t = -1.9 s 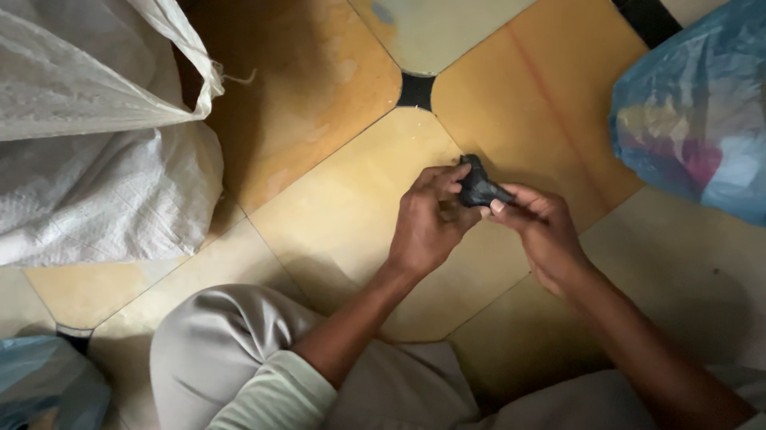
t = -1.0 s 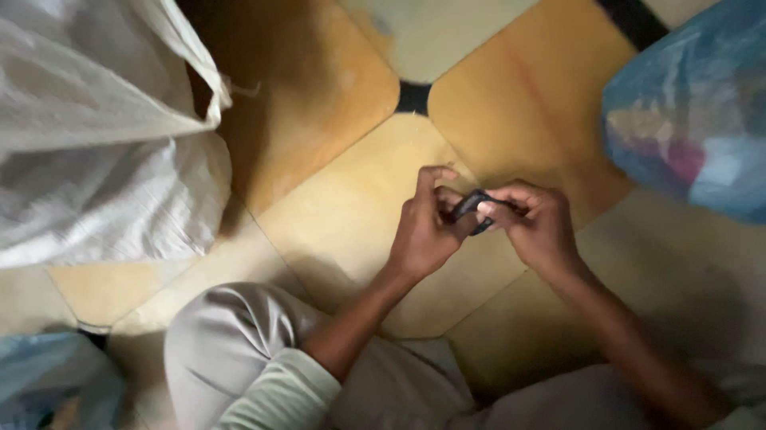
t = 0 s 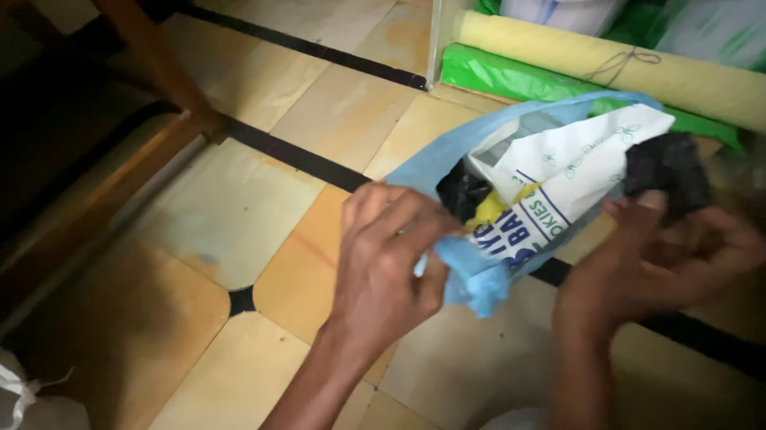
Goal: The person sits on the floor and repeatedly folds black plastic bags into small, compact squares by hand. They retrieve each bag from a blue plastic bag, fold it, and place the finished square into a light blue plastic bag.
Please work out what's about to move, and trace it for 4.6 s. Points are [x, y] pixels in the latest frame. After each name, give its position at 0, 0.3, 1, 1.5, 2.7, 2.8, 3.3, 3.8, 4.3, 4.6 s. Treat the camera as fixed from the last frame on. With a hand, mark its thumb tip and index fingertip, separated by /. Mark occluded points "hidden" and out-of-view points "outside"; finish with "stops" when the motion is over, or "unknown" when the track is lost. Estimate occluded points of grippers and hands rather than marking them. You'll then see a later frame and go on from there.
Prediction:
small black plastic bag: [666, 173] [469, 192] hidden hidden hidden hidden hidden hidden hidden hidden
small black plastic bag: hidden hidden hidden outside hidden hidden outside [259, 322] [277, 308] [271, 305]
large light blue plastic bag with contents: [515, 197] [504, 187] [406, 213] stops
left hand: [430, 250]/[458, 229] [421, 228]/[440, 210] [151, 407]/[124, 362] outside outside outside outside [227, 331]/[227, 316] [261, 320]/[260, 309] [224, 312]/[246, 306]
right hand: [652, 205]/[699, 212] [482, 207]/[498, 185] [309, 389]/[324, 301] outside outside outside outside [324, 297]/[330, 282] [325, 298]/[325, 271] [349, 285]/[343, 272]

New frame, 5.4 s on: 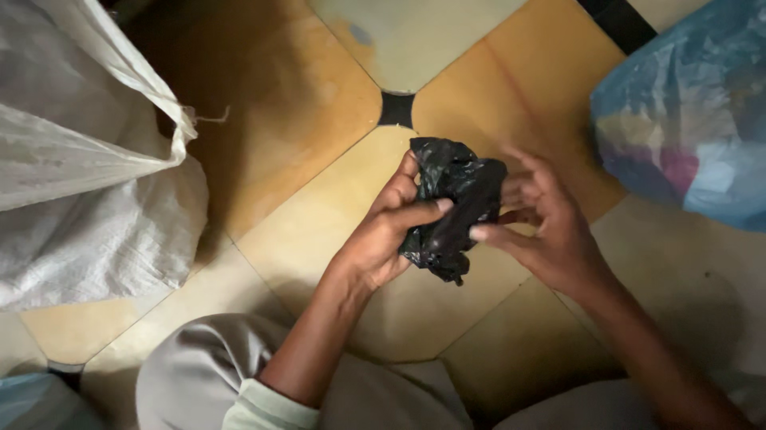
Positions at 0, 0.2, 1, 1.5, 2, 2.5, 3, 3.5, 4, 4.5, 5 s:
small black plastic bag: [452, 205] [461, 169] [469, 174] [464, 168] [494, 177] [494, 161] [453, 173] [494, 186] [484, 170] [466, 158] [469, 163]
left hand: [446, 208]/[449, 150] [408, 163]/[400, 117] [472, 195]/[465, 170] [411, 159]/[419, 143] [492, 236]/[480, 189] [432, 190]/[424, 151] [438, 177]/[413, 146] [428, 206]/[447, 161] [377, 152]/[378, 159] [449, 172]/[415, 130] [374, 153]/[374, 129]
right hand: [496, 218]/[510, 167] [551, 173]/[550, 159] [533, 178]/[512, 182] [589, 160]/[567, 162] [543, 191]/[537, 167] [572, 192]/[588, 178] [490, 242]/[479, 228] [565, 176]/[530, 166] [580, 166]/[567, 164] [541, 173]/[533, 174] [592, 165]/[600, 146]

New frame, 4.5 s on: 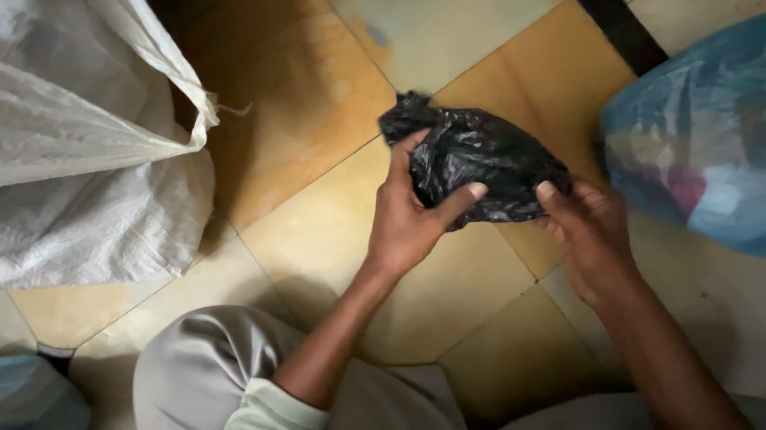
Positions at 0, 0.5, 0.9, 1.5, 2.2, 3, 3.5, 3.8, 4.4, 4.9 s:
small black plastic bag: [481, 165] [483, 170] [499, 166] [487, 174] [513, 184] [487, 247] [510, 208] [465, 200] [503, 182] [508, 174]
left hand: [462, 178]/[430, 135] [387, 156]/[388, 131] [415, 154]/[425, 112] [515, 297]/[551, 274] [408, 180]/[422, 153] [400, 154]/[405, 148] [480, 219]/[457, 171] [436, 164]/[428, 198] [439, 195]/[444, 179] [489, 233]/[500, 218]
right hand: [550, 185]/[541, 185] [599, 180]/[606, 162] [588, 174]/[591, 158] [548, 192]/[535, 190] [601, 171]/[592, 173] [552, 188]/[537, 191] [611, 165]/[578, 168] [571, 176]/[573, 160] [596, 185]/[586, 174] [520, 203]/[522, 204]

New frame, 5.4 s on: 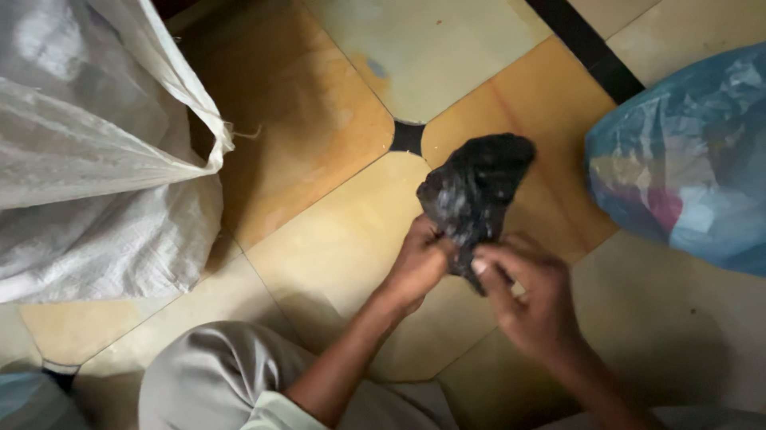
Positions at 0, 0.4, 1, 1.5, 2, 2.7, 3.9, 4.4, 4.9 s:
small black plastic bag: [474, 197] [411, 224] [419, 238] [447, 223] [463, 219] [474, 212] [473, 234] [439, 240] [467, 222]
left hand: [458, 240]/[474, 226] [384, 183]/[423, 178] [397, 207]/[408, 211] [469, 247]/[475, 226] [454, 225]/[452, 202] [426, 208]/[436, 189] [378, 205]/[385, 187] [433, 274]/[427, 228] [415, 255]/[430, 237]
right hand: [484, 267]/[484, 256] [462, 360]/[461, 359] [509, 327]/[508, 303] [463, 290]/[460, 264] [485, 247]/[504, 223] [480, 262]/[498, 248] [594, 203]/[595, 190] [489, 242]/[521, 199] [519, 236]/[535, 206]

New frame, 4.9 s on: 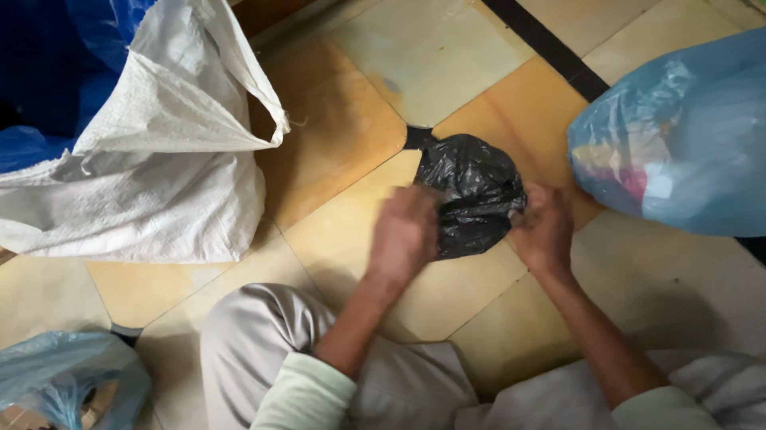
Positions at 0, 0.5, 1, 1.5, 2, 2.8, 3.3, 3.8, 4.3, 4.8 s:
small black plastic bag: [469, 195] [480, 217] [476, 232] [469, 207] [469, 217] [478, 223] [474, 201] [471, 212] stops
left hand: [428, 216]/[440, 198] [470, 277]/[453, 277] [445, 288]/[451, 213] [462, 255]/[445, 209] [434, 263]/[455, 223] [437, 276]/[456, 237] [429, 236]/[435, 221] [430, 197]/[415, 210] [431, 205]/[409, 215] [467, 248]/[459, 199]
right hand: [513, 213]/[526, 187] [469, 230]/[473, 201] [453, 246]/[462, 205] [464, 243]/[468, 204] [471, 235]/[481, 197] [526, 256]/[516, 242] [504, 273]/[486, 247] [529, 216]/[522, 192] [463, 266]/[462, 218] [476, 257]/[484, 212]

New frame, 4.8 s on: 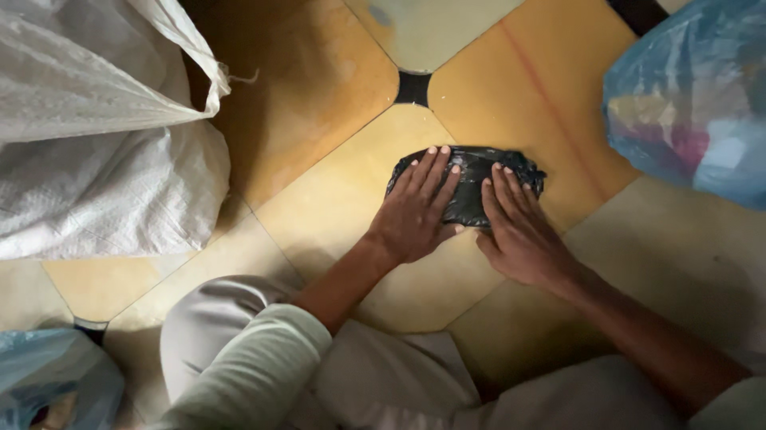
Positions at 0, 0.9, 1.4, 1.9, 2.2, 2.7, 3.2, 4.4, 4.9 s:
small black plastic bag: [468, 185] [473, 181] [478, 188] [499, 169] [523, 202] [509, 212] [531, 211] [480, 168] [481, 155]
left hand: [464, 228]/[455, 167] [434, 200]/[424, 195] [426, 187]/[417, 172] [448, 205]/[440, 206] [484, 234]/[463, 223] [496, 228]/[502, 241] [502, 238]/[501, 250] [467, 193]/[472, 188] [452, 191]/[464, 186]
right hand: [476, 234]/[487, 179] [505, 210]/[503, 199] [521, 192]/[540, 183] [520, 208]/[512, 213] [517, 180]/[520, 183] [502, 183]/[492, 188] [585, 137]/[557, 150] [488, 203]/[481, 198] [496, 200]/[484, 182]

